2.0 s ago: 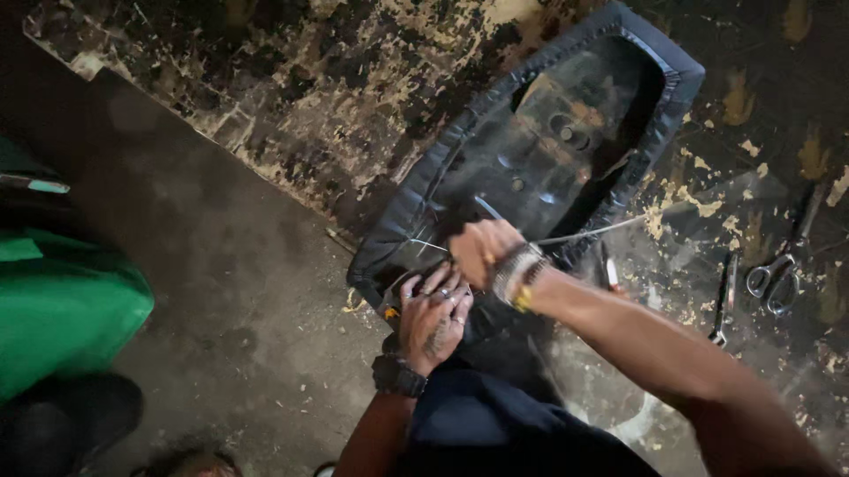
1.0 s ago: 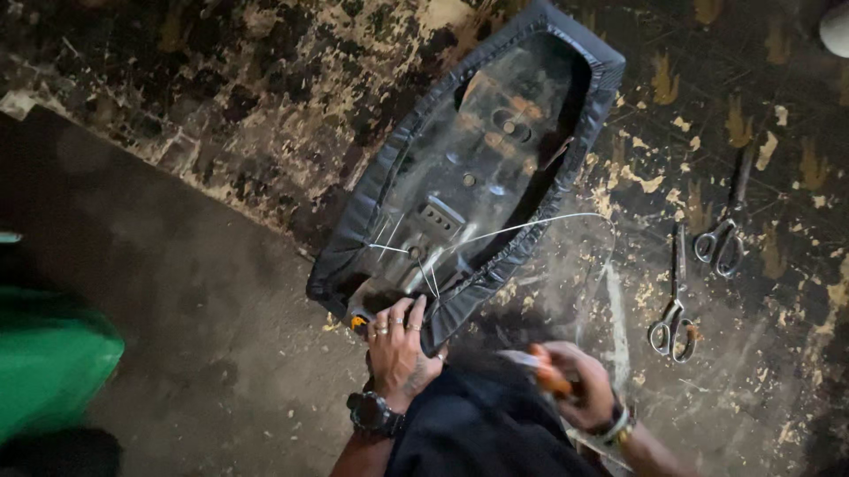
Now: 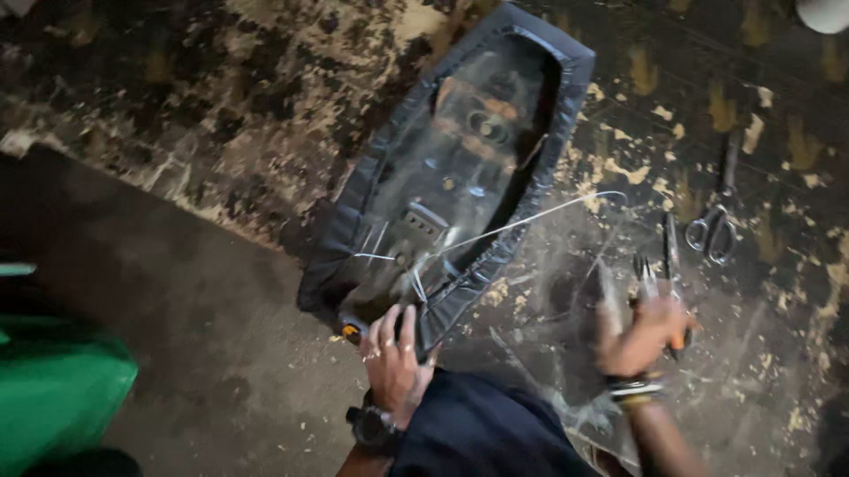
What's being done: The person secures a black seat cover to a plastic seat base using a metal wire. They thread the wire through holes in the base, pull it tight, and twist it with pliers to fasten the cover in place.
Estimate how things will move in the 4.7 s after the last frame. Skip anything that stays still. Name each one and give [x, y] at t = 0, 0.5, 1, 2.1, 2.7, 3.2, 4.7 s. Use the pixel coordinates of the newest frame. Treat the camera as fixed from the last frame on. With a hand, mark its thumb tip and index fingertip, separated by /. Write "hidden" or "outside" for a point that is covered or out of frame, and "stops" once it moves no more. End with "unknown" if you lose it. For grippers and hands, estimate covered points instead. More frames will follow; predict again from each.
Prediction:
black covered motorcycle seat: [448, 183] [430, 146] [433, 119] [448, 134] [468, 154] [464, 166] [467, 163]
long thin metal wire: [544, 213] [526, 53] outside outside [570, 168] [545, 209] [520, 157]
left hand: [440, 346]/[413, 307] [396, 322]/[359, 277] [335, 281]/[290, 263] [310, 262]/[313, 264] [437, 296]/[418, 272] [447, 303]/[432, 277] [456, 285]/[442, 267]
right hand: [602, 306]/[648, 289] [421, 275]/[418, 228] [353, 251]/[330, 212] [333, 258]/[349, 244] [448, 288]/[477, 290] [447, 295]/[435, 274] [599, 222]/[624, 201]

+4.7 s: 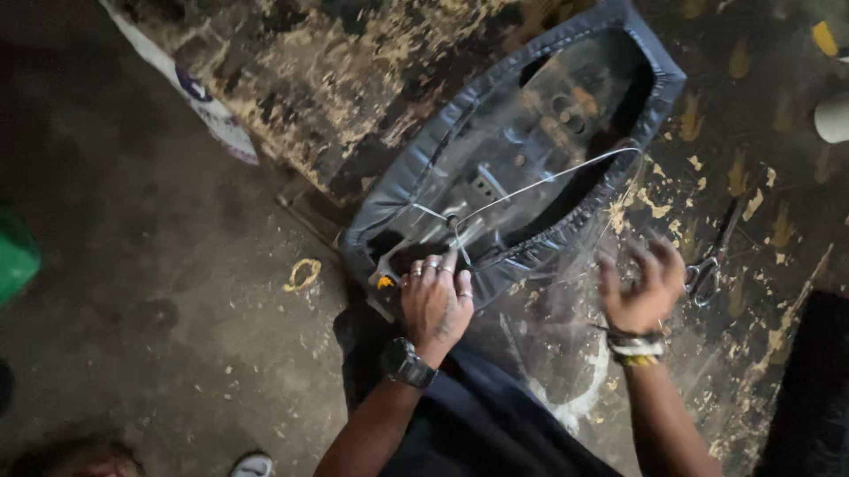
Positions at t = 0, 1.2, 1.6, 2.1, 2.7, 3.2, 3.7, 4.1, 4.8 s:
black covered motorcycle seat: [515, 159] [529, 176] [529, 178] [533, 172] [532, 178] [523, 176] [524, 177] [523, 179] [509, 169]
long thin metal wire: [557, 174] [564, 211] [567, 210] [574, 211] [578, 222] [575, 223] [577, 230] [616, 219] [624, 375]
orange-handled pliers: hidden [518, 255] [502, 258] [513, 256] [517, 253] [526, 250] [532, 251] [548, 250] [610, 411]
left hand: [465, 272]/[453, 249] [474, 258]/[469, 251] [470, 259]/[468, 252] [469, 261]/[472, 250] [472, 261]/[470, 254] [469, 259]/[465, 255] [461, 259]/[459, 257] [459, 255]/[456, 253] [481, 293]/[497, 284]
right hand: [606, 257]/[633, 246] [550, 261]/[523, 256] [524, 271]/[510, 270] [542, 264]/[520, 241] [544, 262]/[511, 261] [559, 260]/[518, 256] [544, 264]/[548, 256] [572, 272]/[575, 262] [668, 359]/[637, 338]

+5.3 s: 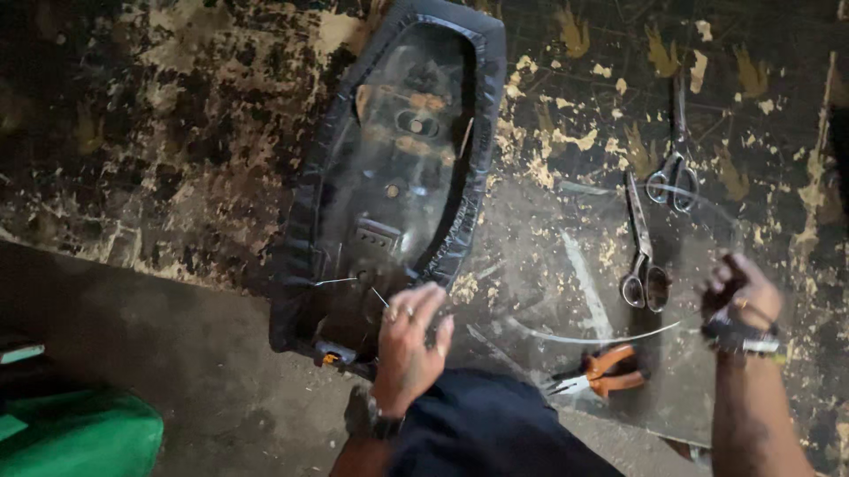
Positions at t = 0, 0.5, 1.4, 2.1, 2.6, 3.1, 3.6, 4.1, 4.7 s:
black covered motorcycle seat: [390, 192] [380, 196] [360, 201] [351, 191] [348, 178] [355, 176] [354, 172] [336, 139] [338, 129]
long thin metal wire: [723, 225] [633, 157] stops
left hand: [450, 321]/[441, 289] [441, 239]/[429, 252] [319, 185]/[326, 192] [319, 189]/[319, 198] [312, 192]/[309, 203] [326, 199]/[322, 203] [279, 141]/[285, 170] [372, 115]/[300, 90] [359, 94]/[294, 101]
right hand: [741, 256]/[727, 257] [503, 287]/[515, 248] [348, 254]/[308, 171] [307, 239]/[310, 186] [275, 244]/[276, 206] [343, 192]/[332, 125] [303, 149]/[336, 130] [262, 41]/[303, 78] [360, 140]/[339, 56]

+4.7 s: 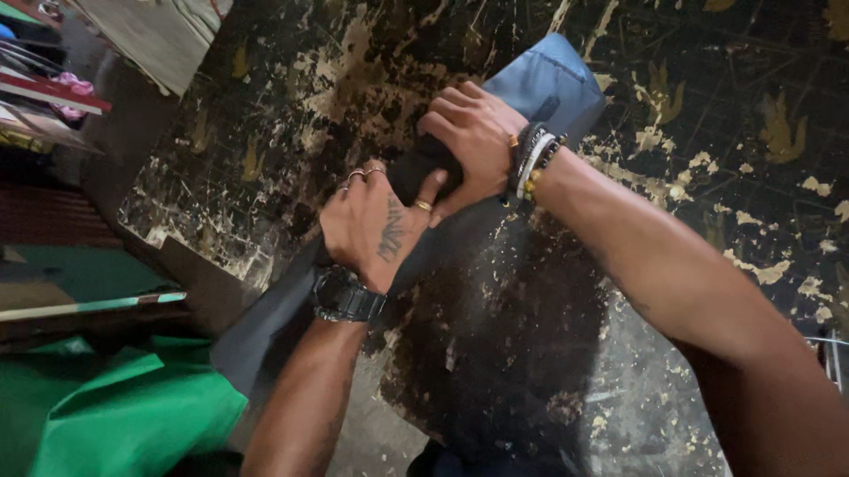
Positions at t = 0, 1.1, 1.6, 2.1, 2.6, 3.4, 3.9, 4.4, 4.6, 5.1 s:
black covered motorcycle seat: [414, 219] [467, 253] [469, 276] [478, 264] [471, 267] [471, 299] stops
long thin metal wire: [833, 341] [833, 341] [833, 341] [833, 341] [833, 341] outside outside outside outside outside
left hand: [443, 175]/[378, 178] [468, 334]/[468, 330] [503, 345]/[498, 349] [507, 330]/[510, 326] [506, 326]/[507, 319] [598, 446]/[602, 431] [650, 393]/[654, 366] [619, 384]/[650, 402] [628, 376]/[668, 394] [698, 452]/[669, 397]
right hand: [443, 216]/[429, 126] [524, 263]/[557, 272] [549, 289]/[576, 304] [595, 312]/[591, 298] [659, 444]/[678, 427] outside outside outside outside outside

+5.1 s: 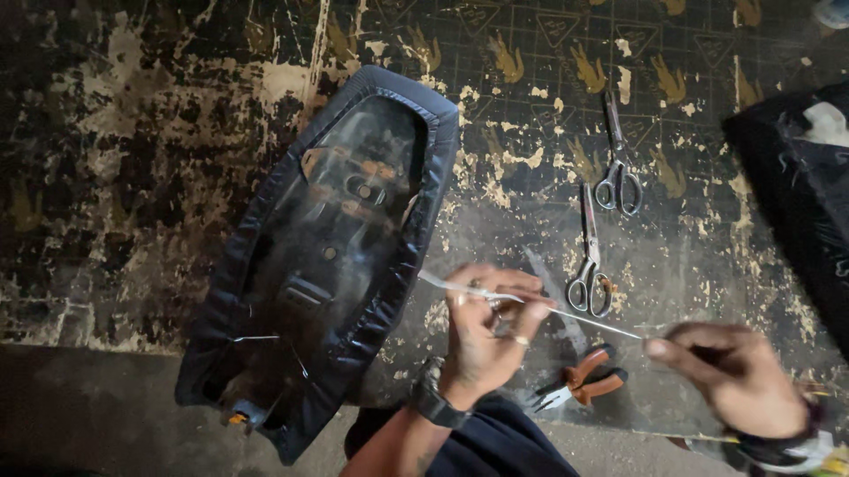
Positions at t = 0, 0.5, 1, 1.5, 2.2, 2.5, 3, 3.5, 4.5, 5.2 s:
black covered motorcycle seat: [329, 257] [329, 257] [329, 257] [331, 249] [331, 249] [337, 241] [349, 241] [341, 227] [348, 230] [348, 230]
long thin metal wire: [630, 334] [615, 382] [502, 364] [558, 230] [536, 242] [496, 366] [474, 365] [441, 426] [393, 466] [372, 448]
orange-handled pliers: [580, 383] [580, 383] [580, 383] [580, 383] [580, 383] [580, 383] [580, 383] [580, 383] [603, 344] [439, 273]
left hand: [528, 300]/[500, 266] [476, 267]/[483, 259] [451, 307]/[448, 297] [394, 282]/[392, 278] [398, 283]/[394, 284] [402, 306]/[380, 290] [350, 387]/[363, 381] [280, 346]/[277, 364] [362, 290]/[366, 265] [369, 297]/[370, 277]
right hand: [655, 349]/[663, 366] [650, 411]/[628, 387] [479, 315]/[470, 326] [440, 308]/[449, 328] [418, 292]/[425, 315] [440, 246]/[443, 274] [457, 200]/[445, 203] [465, 282]/[456, 278] [614, 358]/[620, 331] [468, 283]/[455, 248]

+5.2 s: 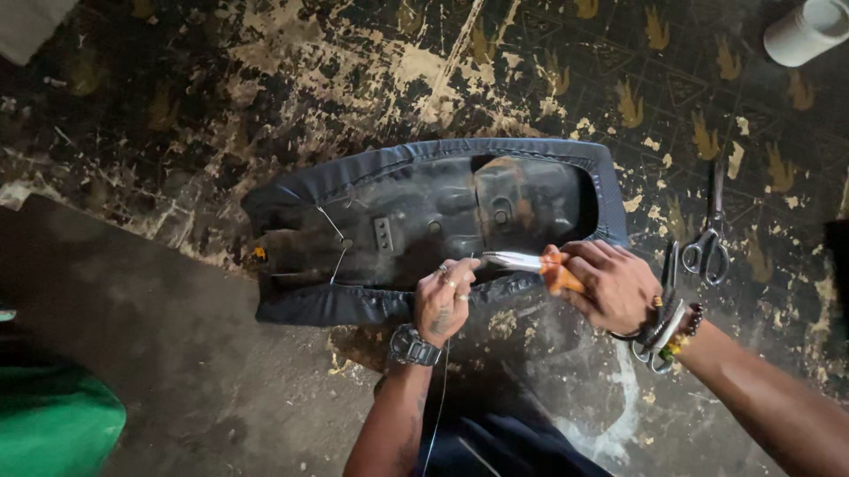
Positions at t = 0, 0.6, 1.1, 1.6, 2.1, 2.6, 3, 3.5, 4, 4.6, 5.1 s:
long thin metal wire: [440, 411] [440, 404] [433, 420] [325, 434] [319, 411] [342, 356] [380, 302] [456, 239] [458, 241] [412, 255] [456, 247]
orange-handled pliers: [554, 268] [546, 282] [517, 312] [577, 344] [612, 341] stops
left hand: [460, 277]/[474, 257] [466, 280]/[478, 257] [463, 269]/[464, 265] [432, 223]/[436, 222] [420, 211]/[427, 214] [422, 217]/[412, 209] [433, 237]/[429, 223] [431, 233]/[428, 228] [431, 234]/[428, 229] [428, 232]/[424, 220] [424, 225]/[418, 221]
right hand: [561, 292]/[557, 257] [553, 313]/[546, 291] [543, 305]/[516, 321] [561, 363]/[558, 336] [465, 380]/[465, 352] [457, 377]/[461, 356] [469, 343]/[469, 336] [500, 308]/[466, 308] [482, 302]/[460, 321] [463, 329]/[455, 330] [470, 307]/[458, 331]

